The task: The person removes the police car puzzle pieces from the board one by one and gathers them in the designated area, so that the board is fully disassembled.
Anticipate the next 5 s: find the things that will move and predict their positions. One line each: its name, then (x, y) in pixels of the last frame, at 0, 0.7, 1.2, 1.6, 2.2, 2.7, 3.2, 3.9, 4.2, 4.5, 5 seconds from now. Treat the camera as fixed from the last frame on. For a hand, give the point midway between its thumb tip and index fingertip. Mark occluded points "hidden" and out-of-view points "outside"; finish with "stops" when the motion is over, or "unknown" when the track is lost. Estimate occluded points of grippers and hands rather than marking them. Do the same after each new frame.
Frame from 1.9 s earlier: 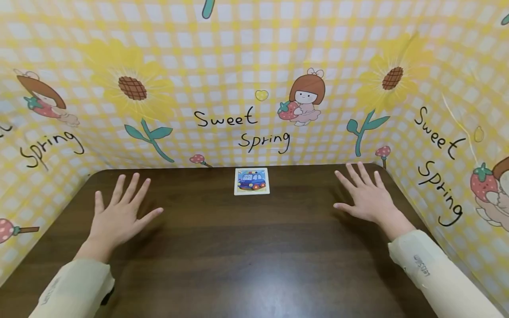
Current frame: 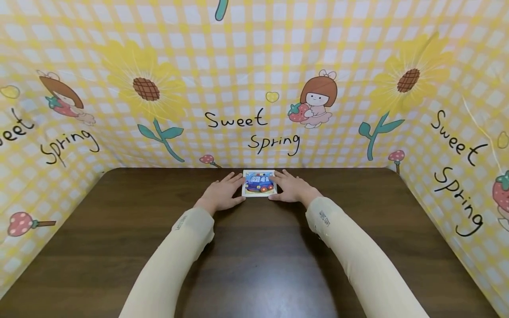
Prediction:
police car puzzle board: (259, 183) (259, 187) (261, 194) (263, 203) (265, 218) (267, 236) (267, 251) (269, 262) stops

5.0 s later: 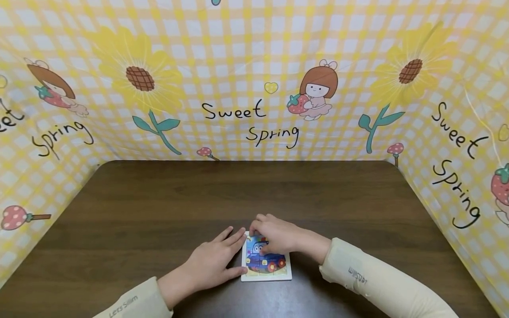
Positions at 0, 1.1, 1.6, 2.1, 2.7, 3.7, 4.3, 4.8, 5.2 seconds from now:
light blue corner puzzle piece with yellow spot: (251, 241) (252, 241) (251, 240) (254, 238) (271, 226) (306, 223) (304, 228) stops
right hand: (246, 243) (245, 239) (242, 239) (245, 232) (263, 220) (297, 218) (298, 222) (287, 222) (262, 229)

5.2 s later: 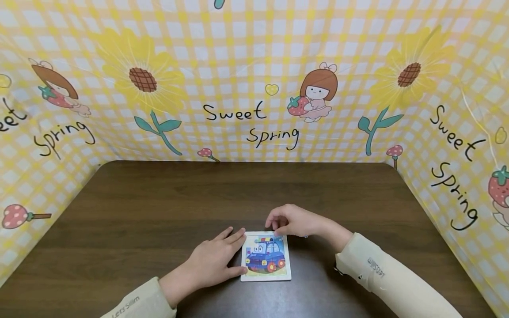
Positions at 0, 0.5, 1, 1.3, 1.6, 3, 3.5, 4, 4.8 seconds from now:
puzzle piece with police siren lights: (265, 240) (265, 240) (264, 240) (264, 239) (264, 238) (290, 229) (311, 223) (320, 225) (321, 231)
right hand: (262, 230) (252, 241) (251, 243) (251, 243) (253, 238) (278, 226) (299, 219) (307, 221) (299, 220)

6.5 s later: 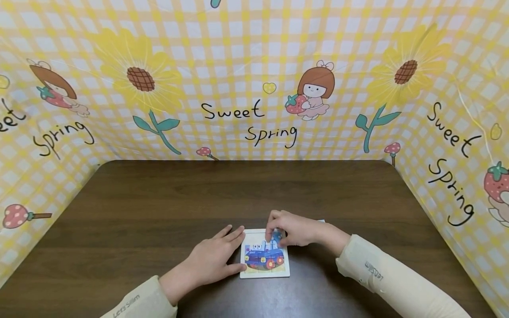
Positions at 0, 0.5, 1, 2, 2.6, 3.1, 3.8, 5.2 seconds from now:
sky blue corner puzzle piece: (276, 237) (276, 237) (276, 235) (301, 223) (326, 223) (339, 221) stops
right hand: (264, 243) (264, 233) (264, 232) (288, 219) (312, 217) (324, 217) (325, 213) (247, 240)

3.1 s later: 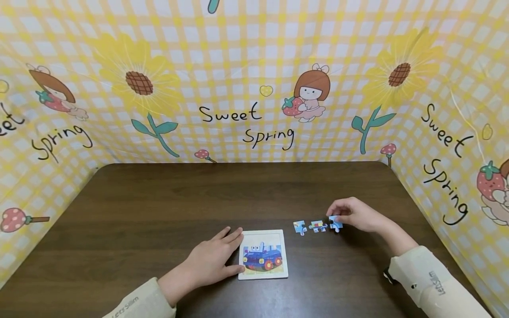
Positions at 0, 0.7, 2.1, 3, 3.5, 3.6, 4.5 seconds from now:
blue puzzle piece with car hood: (250, 253) (250, 253) (250, 253) (250, 252) (252, 252) (251, 252) (259, 244)
right hand: (321, 217) (323, 213) (245, 241) (246, 249) (245, 248) (244, 247) (252, 238)

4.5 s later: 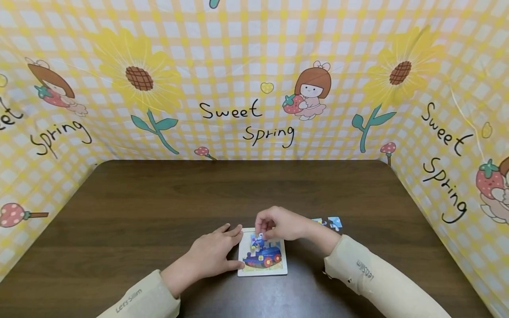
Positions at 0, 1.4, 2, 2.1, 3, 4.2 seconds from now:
blue puzzle piece with car hood: (258, 241) (303, 239) (302, 244) stops
right hand: (251, 235) (297, 234) (295, 231) (291, 230) (254, 243) (252, 242)

